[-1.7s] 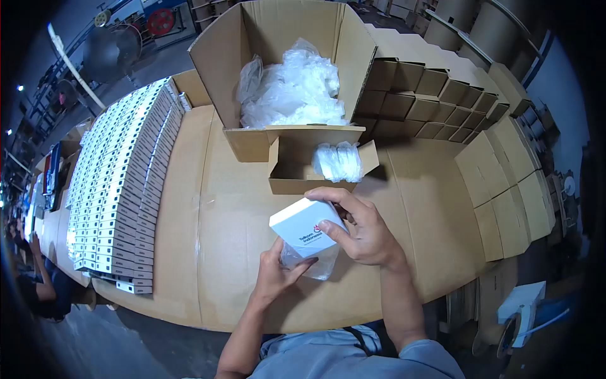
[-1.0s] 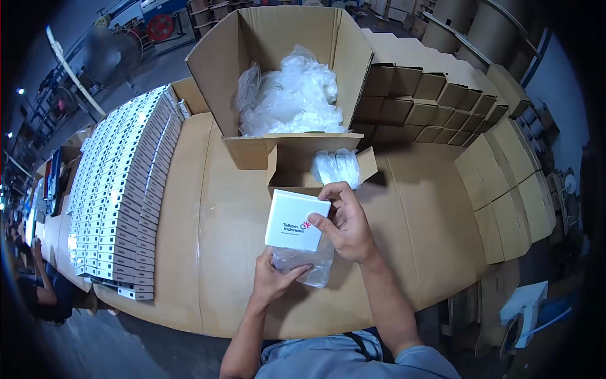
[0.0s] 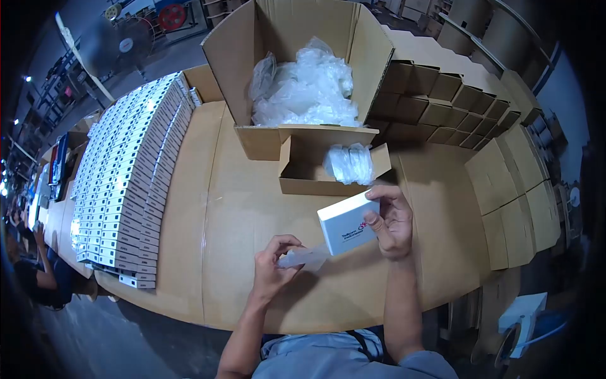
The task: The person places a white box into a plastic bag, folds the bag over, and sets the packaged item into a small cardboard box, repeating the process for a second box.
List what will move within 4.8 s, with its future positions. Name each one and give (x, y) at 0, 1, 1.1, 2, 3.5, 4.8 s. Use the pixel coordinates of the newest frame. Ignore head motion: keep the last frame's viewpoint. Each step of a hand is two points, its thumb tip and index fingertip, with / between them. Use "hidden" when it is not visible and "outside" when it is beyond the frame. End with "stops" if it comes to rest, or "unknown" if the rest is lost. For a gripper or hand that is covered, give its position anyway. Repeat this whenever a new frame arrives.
white box with logo: (348, 225) (306, 221) (302, 223) (305, 235) (301, 248) (347, 153)
clear plastic bag: (303, 258) (307, 258) (305, 256) (305, 260) (301, 243) (346, 146)
left hand: (304, 260)/(296, 243) (308, 255)/(301, 238) (292, 246)/(297, 242) (272, 235)/(291, 231) (280, 236)/(291, 237) (320, 190)/(319, 170)
right hand: (363, 215)/(370, 194) (314, 207)/(320, 195) (316, 208)/(322, 197) (326, 242)/(329, 234) (330, 252)/(328, 241) (350, 178)/(360, 172)

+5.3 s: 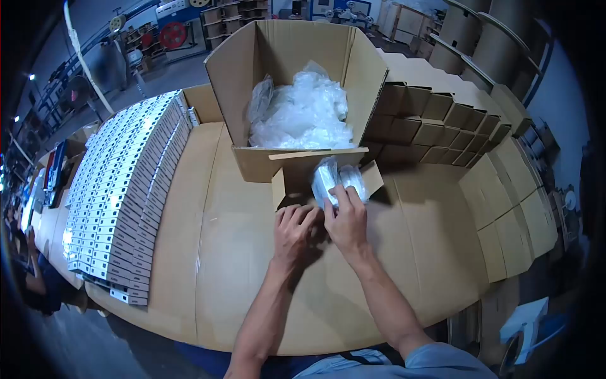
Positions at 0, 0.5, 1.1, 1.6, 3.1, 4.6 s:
white box with logo: hidden hidden hidden hidden (203, 306) (323, 261)
left hand: (314, 221)/(316, 209) (306, 219)/(313, 207) (313, 223)/(315, 210) (313, 221)/(314, 206) (209, 326)/(205, 324) (297, 291)/(286, 278)
right hand: (328, 202)/(332, 194) (322, 199)/(327, 195) (324, 202)/(328, 200) (321, 218)/(331, 198) (228, 321)/(220, 293) (315, 294)/(312, 277)

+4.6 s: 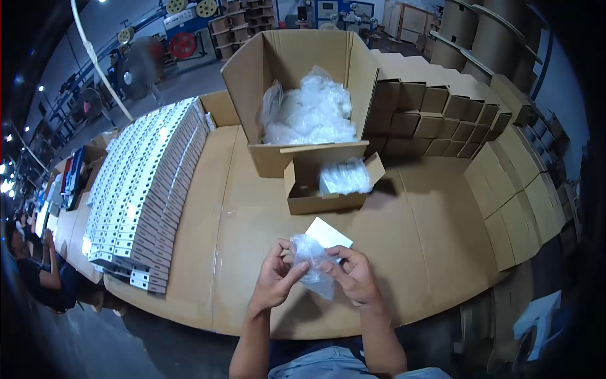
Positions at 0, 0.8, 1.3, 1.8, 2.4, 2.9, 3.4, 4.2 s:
white box with logo: (329, 237) (340, 250) (345, 247) (345, 258) (352, 246) (367, 230) (324, 241) (312, 251)
clear plastic bag: (313, 264) (311, 267) (318, 263) (314, 272) (317, 255) (314, 267) (309, 271) (309, 278)
left hand: (306, 265)/(296, 254) (299, 265)/(297, 258) (311, 267)/(302, 247) (299, 245)/(296, 245) (311, 273)/(297, 252) (316, 281)/(299, 258) stops
right hand: (322, 266)/(319, 253) (332, 269)/(327, 270) (332, 267)/(336, 267) (324, 282)/(333, 276) (330, 269)/(338, 268) (371, 242)/(382, 222) (334, 247)/(351, 230) (321, 240)/(325, 228)

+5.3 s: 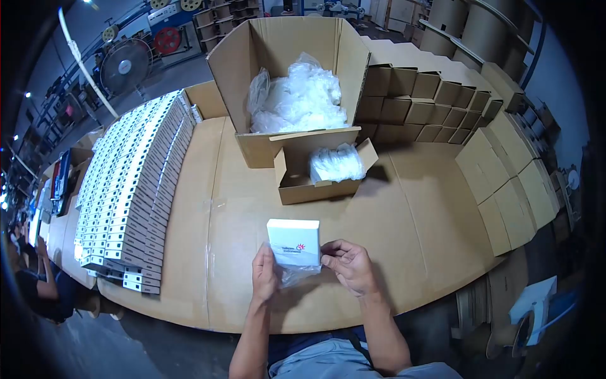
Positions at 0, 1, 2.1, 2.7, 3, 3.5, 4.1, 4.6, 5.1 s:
white box with logo: (294, 243) (303, 256) (307, 257) (316, 172) (309, 159) (303, 163) (317, 166) (319, 171) (309, 169)
clear plastic bag: (294, 266) (298, 260) (299, 257) (316, 165) (309, 154) (302, 157) (316, 162) (318, 166) (311, 166)
white box with logo: hidden hidden hidden hidden hidden hidden (114, 276) (115, 269) (226, 237)
left hand: (265, 246)/(283, 240) (286, 256)/(287, 239) (284, 253)/(289, 238) (222, 274)/(210, 254) (141, 287)/(128, 277) (122, 285)/(108, 273) (117, 271)/(104, 256) (118, 279)/(110, 269) (230, 263)/(221, 259)
right hand: (322, 259)/(319, 249) (316, 263)/(316, 251) (319, 264)/(316, 248) (331, 189)/(335, 181) (319, 173)/(321, 166) (315, 175)/(317, 168) (321, 175)/(323, 169) (315, 185)/(322, 174) (252, 255)/(243, 226)

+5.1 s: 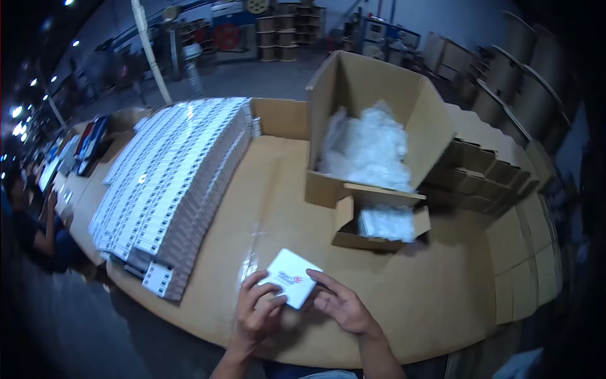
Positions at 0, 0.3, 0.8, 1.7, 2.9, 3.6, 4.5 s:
white box with logo: (291, 278) (386, 251) (429, 218) (382, 269) (374, 301) (389, 294) (380, 293)
clear plastic bag: hidden hidden hidden (354, 291) (349, 319) (358, 310) (359, 313)
left hand: (284, 300)/(282, 298) (365, 203)/(362, 192) (355, 143)/(352, 136) (346, 283)/(342, 275) (337, 291)/(342, 297) (350, 296)/(345, 293) (361, 302)/(351, 300)
right hand: (316, 301)/(311, 272) (383, 267)/(378, 261) (422, 242)/(419, 226) (367, 292)/(373, 289) (368, 325)/(374, 313) (375, 315)/(382, 307) (368, 314)/(372, 307)

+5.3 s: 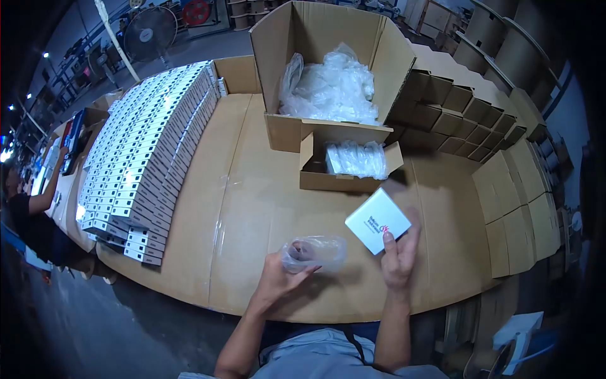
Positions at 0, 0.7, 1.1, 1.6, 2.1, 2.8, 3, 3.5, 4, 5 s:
white box with logo: (378, 221) (337, 240) (320, 237) (329, 235) (303, 233) (310, 240) (311, 239) (303, 264) (312, 250) (310, 249)
clear plastic bag: (315, 254) (312, 264) (316, 267) (318, 268) (309, 270) (314, 265) (313, 260) (305, 266) (308, 251) (312, 242)
left hand: (316, 268)/(307, 254) (321, 270)/(316, 249) (318, 269)/(312, 252) (314, 261)/(314, 251) (281, 237)/(297, 237) (283, 239)/(299, 239) (279, 238)/(296, 232) (278, 236)/(281, 210) (289, 240)/(277, 212) (283, 234)/(299, 235)
right hand: (385, 234)/(396, 211) (345, 238)/(355, 221) (334, 231)/(345, 218) (340, 223)/(349, 217) (330, 259)/(330, 240) (340, 237)/(340, 235) (340, 237)/(340, 235) (354, 248)/(354, 221) (316, 261)/(321, 244) (322, 257)/(318, 240)

